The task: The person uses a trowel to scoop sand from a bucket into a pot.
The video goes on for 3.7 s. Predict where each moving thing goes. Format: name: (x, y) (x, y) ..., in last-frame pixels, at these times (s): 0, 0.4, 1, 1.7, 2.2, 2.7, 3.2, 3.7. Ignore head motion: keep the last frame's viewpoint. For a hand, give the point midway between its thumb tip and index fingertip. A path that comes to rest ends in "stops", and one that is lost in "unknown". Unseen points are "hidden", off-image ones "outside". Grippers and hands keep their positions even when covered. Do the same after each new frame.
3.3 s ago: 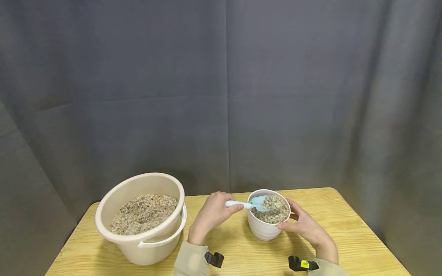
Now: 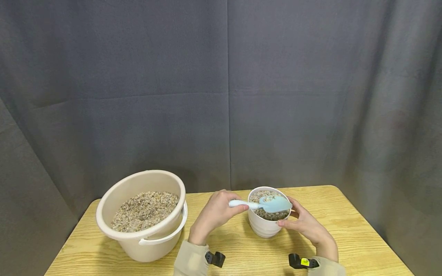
light blue plastic trowel: (261, 205) (260, 198) (258, 191) (255, 185) (256, 186) (256, 190) (252, 193) (229, 195)
left hand: (245, 202) (242, 196) (241, 190) (238, 186) (238, 188) (238, 192) (232, 194) (210, 198)
right hand: (278, 204) (278, 204) (278, 204) (278, 204) (278, 204) (278, 204) (289, 195) (276, 186)

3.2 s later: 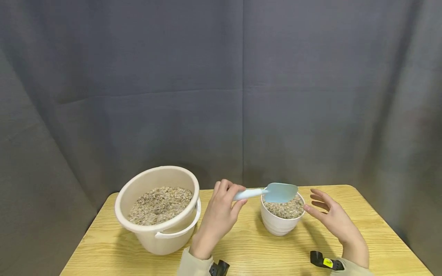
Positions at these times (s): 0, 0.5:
light blue plastic trowel: (266, 191) (242, 192)
left hand: (245, 192) (224, 195)
right hand: (303, 194) (289, 185)

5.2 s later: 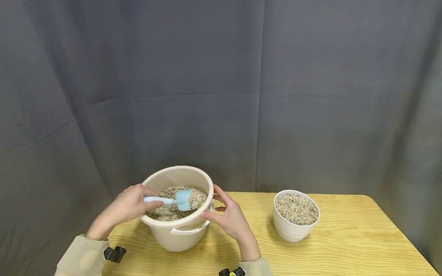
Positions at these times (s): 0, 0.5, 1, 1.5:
light blue plastic trowel: (175, 202) (175, 197) (174, 194) (173, 192)

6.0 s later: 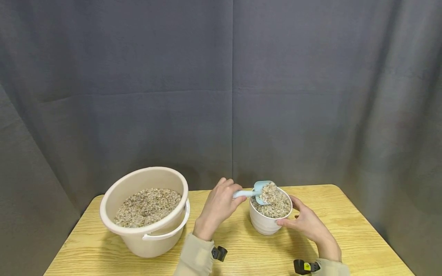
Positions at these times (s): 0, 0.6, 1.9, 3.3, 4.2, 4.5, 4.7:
light blue plastic trowel: (256, 193) (258, 194) (251, 184) (254, 182) (253, 185) (251, 187) (250, 189)
left hand: (244, 191) (245, 192) (238, 186) (240, 182) (238, 186) (236, 190) (236, 192)

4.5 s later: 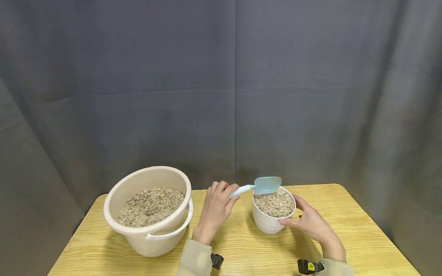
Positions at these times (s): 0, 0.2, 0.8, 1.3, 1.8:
light blue plastic trowel: (254, 186) (254, 188) (253, 194) (239, 192) (230, 199)
left hand: (239, 189) (239, 191) (236, 198) (223, 200) (214, 207)
right hand: (282, 202) (282, 202) (291, 201) (293, 195) (282, 193)

